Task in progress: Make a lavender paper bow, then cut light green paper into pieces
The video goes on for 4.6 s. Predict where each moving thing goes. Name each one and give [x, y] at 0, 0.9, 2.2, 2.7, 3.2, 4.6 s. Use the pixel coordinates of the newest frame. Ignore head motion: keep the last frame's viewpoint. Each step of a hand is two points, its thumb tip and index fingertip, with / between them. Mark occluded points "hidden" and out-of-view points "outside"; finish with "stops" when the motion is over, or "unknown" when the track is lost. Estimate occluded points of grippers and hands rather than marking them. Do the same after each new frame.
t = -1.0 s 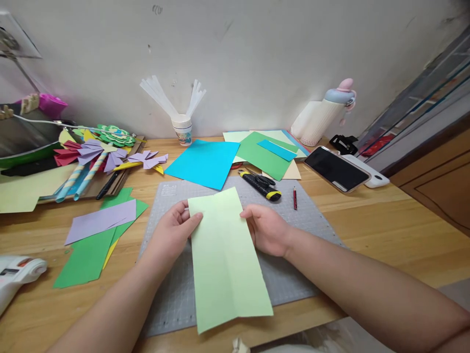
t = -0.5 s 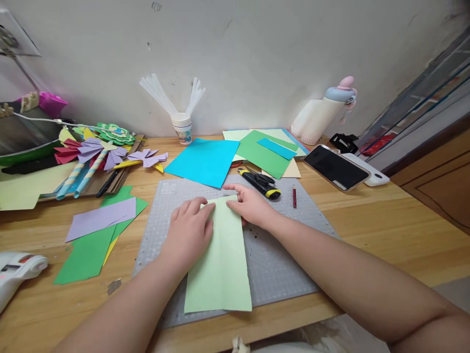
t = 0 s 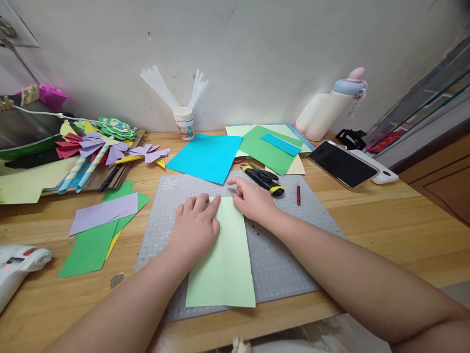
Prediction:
light green paper (main piece): [229, 255] [228, 240] [229, 239] [232, 233] [236, 230] [244, 232]
left hand: [210, 215]/[219, 198] [207, 214]/[212, 197] [214, 223]/[217, 204] [214, 225]/[215, 203] [218, 239]/[220, 216] [220, 240]/[221, 216]
right hand: [238, 196]/[229, 186] [236, 196]/[232, 185] [240, 210]/[234, 196] [241, 219]/[237, 202] [245, 217]/[237, 203] [266, 253]/[260, 242]

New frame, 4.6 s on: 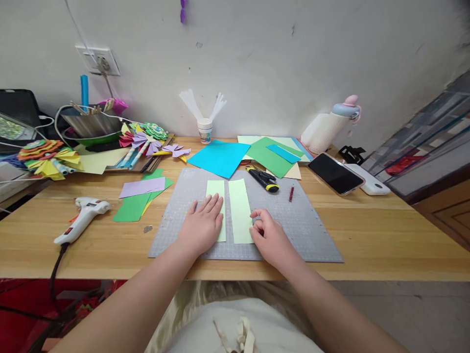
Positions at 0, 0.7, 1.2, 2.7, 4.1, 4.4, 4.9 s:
light green paper (main piece): [240, 211] [256, 210] [257, 213] [262, 194] [243, 197] stops
long light green paper strip: [216, 206] [215, 208] [215, 208] [213, 212] [202, 185] stops
left hand: [221, 214]/[224, 199] [212, 181]/[211, 173] [242, 186]/[237, 175] [219, 185]/[215, 180] [245, 215]/[242, 203] [244, 227]/[250, 218] [246, 235]/[250, 224]
right hand: [255, 228]/[251, 220] [257, 202]/[259, 192] [251, 207]/[249, 186] [265, 178]/[265, 184] [247, 208]/[250, 214] [245, 206]/[249, 208] [249, 204]/[250, 205]

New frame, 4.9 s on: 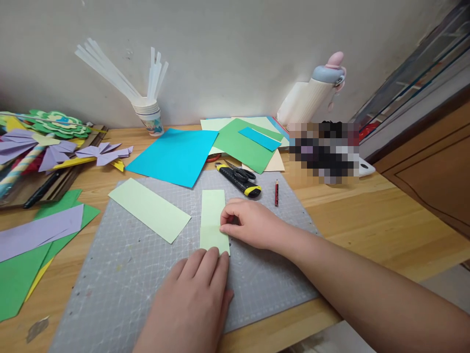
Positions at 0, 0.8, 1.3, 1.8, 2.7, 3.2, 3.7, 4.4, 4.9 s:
right hand: [224, 227]/[225, 229] [225, 226]/[227, 228] [225, 226]/[227, 227] [224, 223]/[223, 215] [224, 226]/[223, 218] [226, 219]/[222, 214] [226, 219]/[223, 212] [225, 225]/[223, 216] [222, 229]/[224, 219]

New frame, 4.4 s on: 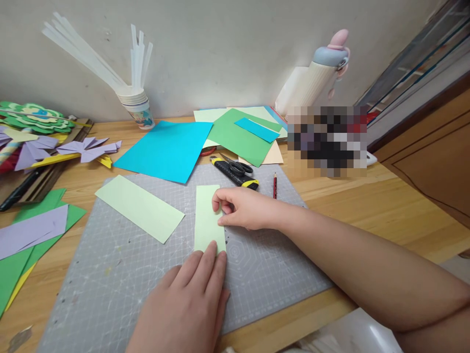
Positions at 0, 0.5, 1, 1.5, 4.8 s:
light green paper (main piece): [209, 219] [209, 219] [209, 222] [209, 221] [241, 291]
left hand: [220, 287]/[227, 257] [218, 286]/[227, 262] [185, 293]/[191, 298] [201, 294]/[221, 263] unknown
right hand: [221, 223]/[219, 213] [218, 226]/[220, 217] [219, 228]/[221, 218] [219, 227]/[221, 219] [209, 280]/[218, 278]

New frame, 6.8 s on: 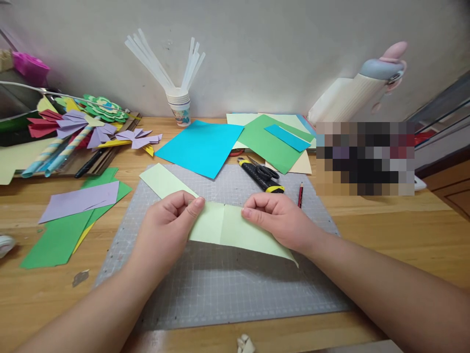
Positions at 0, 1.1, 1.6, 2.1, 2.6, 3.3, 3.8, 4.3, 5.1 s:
light green paper (main piece): [246, 231] [246, 232] [246, 232] [260, 221] [251, 239] [214, 243] [203, 311] [137, 282] [113, 271]
small light green paper square: hidden hidden hidden [200, 209] [215, 199] [218, 208] stops
short red pencil: [300, 195] [300, 195] [300, 195] [300, 195] [300, 195] [300, 195] [300, 195] [301, 193] [137, 300]
left hand: [205, 198]/[197, 218] [204, 199]/[194, 220] [203, 198]/[195, 219] [192, 190]/[189, 207] [210, 190]/[209, 180] [169, 245]/[163, 245] outside [106, 340]/[120, 324] [83, 337]/[110, 308]
right hand: [239, 212]/[247, 222] [236, 214]/[246, 221] [237, 212]/[246, 220] [246, 197]/[255, 209] [234, 216]/[240, 222] [235, 249]/[233, 241] [216, 262]/[214, 243] [297, 195]/[300, 189] [116, 328]/[110, 320]

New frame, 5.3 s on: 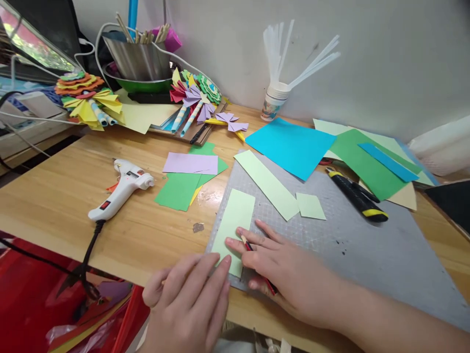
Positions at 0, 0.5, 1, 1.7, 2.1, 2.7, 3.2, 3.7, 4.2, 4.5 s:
left hand: [218, 283]/[227, 266] [211, 300]/[221, 272] [212, 299]/[220, 274] [204, 294]/[215, 273] [208, 292]/[219, 273] [207, 292]/[216, 274] [202, 294]/[212, 273] [202, 294]/[209, 278] stops
right hand: [250, 279]/[240, 273] [252, 284]/[237, 273] [251, 284]/[237, 273] [253, 279]/[241, 275] [246, 271]/[241, 271] [246, 268]/[243, 272] [247, 269]/[243, 272] [248, 267]/[244, 272] stops

